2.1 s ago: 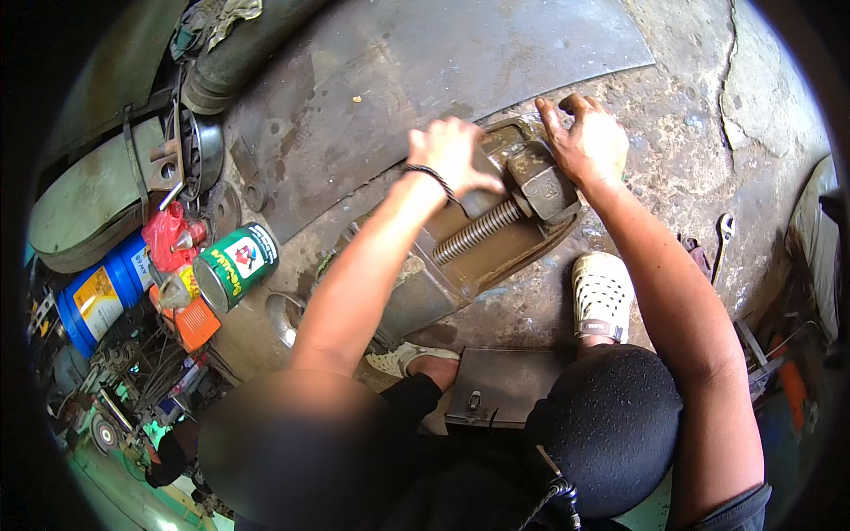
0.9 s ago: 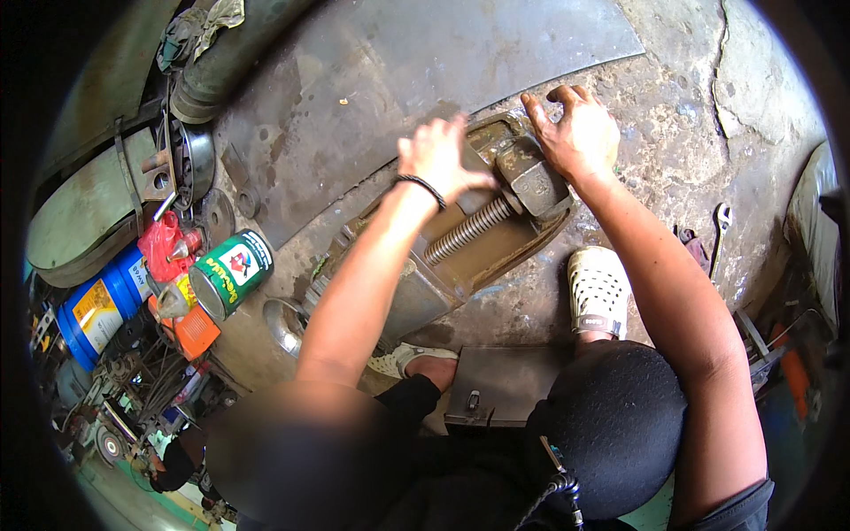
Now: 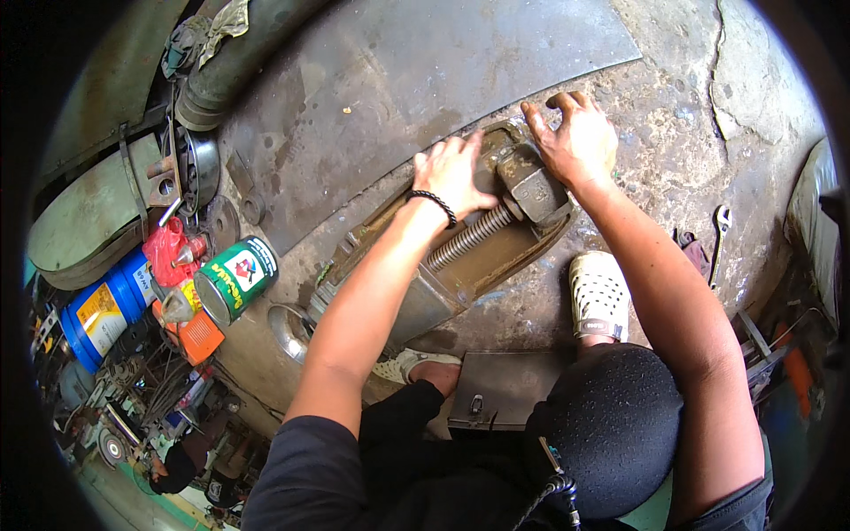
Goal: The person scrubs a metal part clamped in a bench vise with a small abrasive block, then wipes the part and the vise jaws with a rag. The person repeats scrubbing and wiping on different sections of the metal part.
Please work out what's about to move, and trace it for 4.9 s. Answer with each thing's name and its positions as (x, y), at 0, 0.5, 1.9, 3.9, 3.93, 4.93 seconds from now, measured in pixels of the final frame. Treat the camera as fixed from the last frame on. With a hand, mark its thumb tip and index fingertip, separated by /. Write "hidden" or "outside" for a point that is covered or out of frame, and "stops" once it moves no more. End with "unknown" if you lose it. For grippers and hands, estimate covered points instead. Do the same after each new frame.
dark gray piece of sandpaper: (481, 183) (481, 181) (482, 185) (468, 194) (458, 190) (467, 171)
left hand: (491, 204)/(469, 125) (495, 204)/(470, 127) (487, 197)/(468, 128) (474, 206)/(442, 133) (474, 200)/(437, 129) (487, 191)/(455, 119)

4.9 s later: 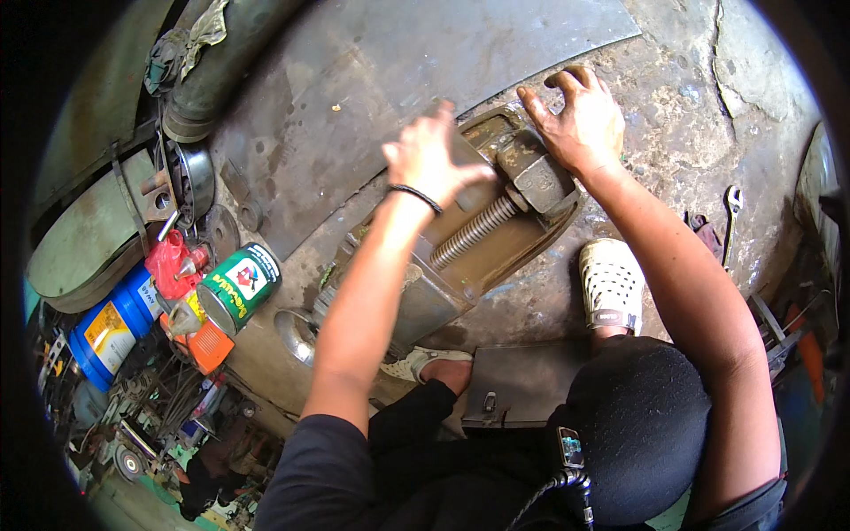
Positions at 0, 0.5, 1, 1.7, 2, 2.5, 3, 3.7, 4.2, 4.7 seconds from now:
dark gray piece of sandpaper: (466, 162) (467, 162) (453, 152) (466, 168) (459, 155) (453, 186) (447, 199) (441, 215) (395, 137) (401, 210)
left hand: (488, 181)/(449, 108) (488, 178)/(446, 110) (482, 173)/(437, 107) (487, 178)/(441, 111) (488, 172)/(444, 108) (476, 202)/(438, 133) (464, 216)/(433, 147) (452, 224)/(415, 153) (412, 139)/(376, 124) (425, 215)/(361, 156)
right hand: (523, 91)/(555, 80) (522, 93)/(553, 82) (522, 93)/(554, 81) (522, 93)/(554, 80) (522, 94)/(554, 81) (521, 94)/(553, 81) (521, 94)/(553, 80) (521, 94)/(553, 81) (530, 80)/(555, 69) (392, 206)/(391, 217)

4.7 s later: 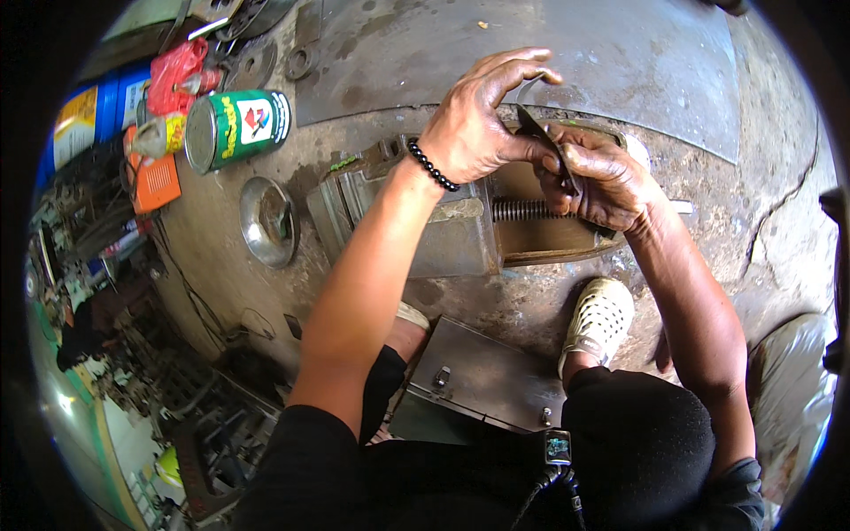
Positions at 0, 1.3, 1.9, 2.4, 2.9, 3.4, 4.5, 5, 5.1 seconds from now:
dark gray piece of sandpaper: (549, 146) (534, 160) (508, 166) (503, 156) (501, 150) (502, 162) (501, 151) (500, 153) (505, 173)
left hand: (555, 166)/(544, 78) (392, 181)/(367, 163) stops
right hand: (567, 138)/(530, 145) (540, 189)/(510, 109) (510, 185)/(483, 109) (508, 177)/(478, 98) (505, 174)/(477, 94) (502, 178)/(478, 95) (504, 179)/(483, 98) (505, 184)/(485, 103) (506, 190)/(488, 109)

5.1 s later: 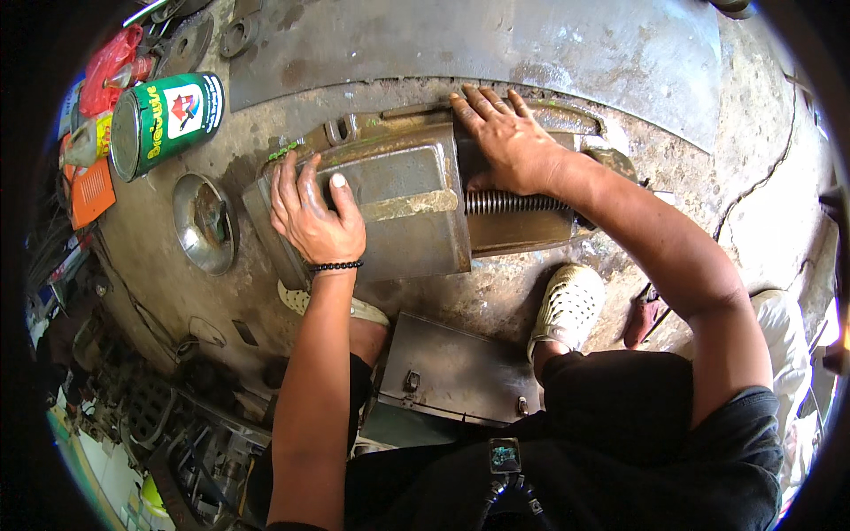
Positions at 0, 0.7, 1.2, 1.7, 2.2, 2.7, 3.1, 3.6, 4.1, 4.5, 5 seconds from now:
dark gray piece of sandpaper: (471, 157) (467, 130) (468, 124) (470, 131) (468, 133) (465, 123) (466, 135) (500, 152) (482, 155) (469, 155) (471, 156)
right hand: (472, 175)/(454, 85) (467, 159)/(452, 80) (468, 148)/(453, 73) (464, 147)/(456, 72) (465, 143)/(453, 70) (464, 146)/(450, 75) (468, 144)/(445, 80) (476, 128)/(476, 83) (480, 169)/(472, 106) (470, 170)/(461, 101) (469, 165)/(460, 92)

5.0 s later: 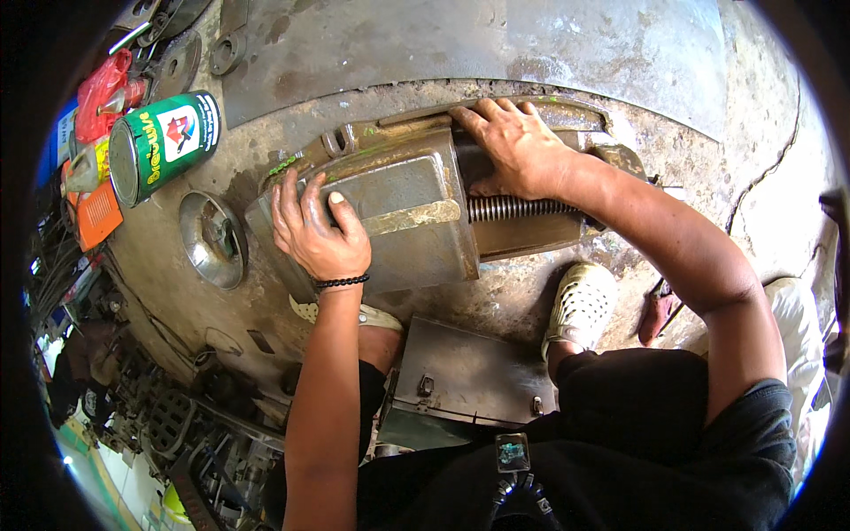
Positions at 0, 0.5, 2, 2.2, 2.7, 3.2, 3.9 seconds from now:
dark gray piece of sandpaper: (473, 159) (471, 154) (466, 121) (471, 117) (470, 125) stops
right hand: (472, 169)/(457, 94) (478, 177)/(461, 107) (480, 166)/(462, 83) (478, 155)/(462, 77) (468, 152)/(461, 84) (466, 162)/(461, 91) (470, 166)/(460, 86)

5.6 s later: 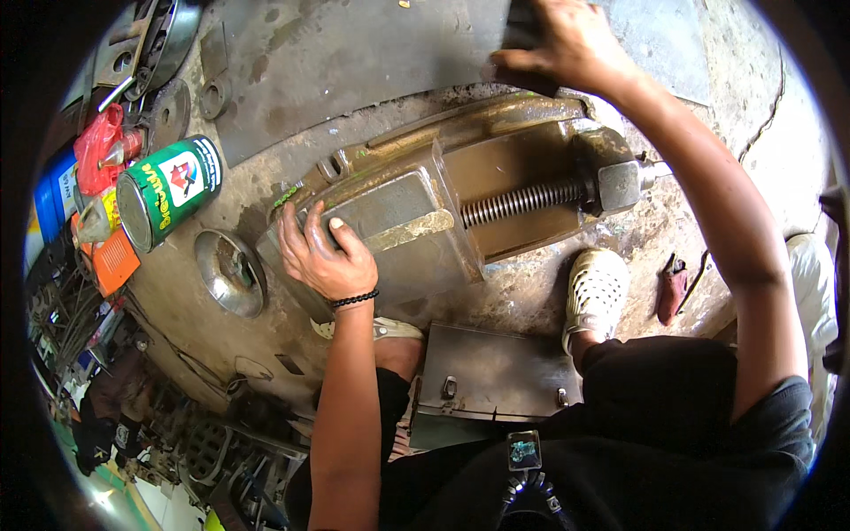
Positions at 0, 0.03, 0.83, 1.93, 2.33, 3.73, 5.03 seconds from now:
dark gray piece of sandpaper: (527, 53) (545, 51) (762, 167) (367, 245) stops
maroon rag: (672, 291) (672, 291) (672, 291) (672, 291) (672, 291) (672, 291) (627, 417)
left hand: (335, 216)/(318, 204) (336, 216)/(318, 203) (337, 196)/(311, 182) (167, 389)/(147, 363) (174, 372)/(153, 347) (291, 407)/(272, 394) (470, 237)/(459, 205)
right hand: (500, 60)/outside (514, 53)/outside (771, 90)/(757, 62) (741, 168)/(750, 160) (775, 293)/(786, 285) (687, 265)/(700, 262) (682, 310)/(677, 281)

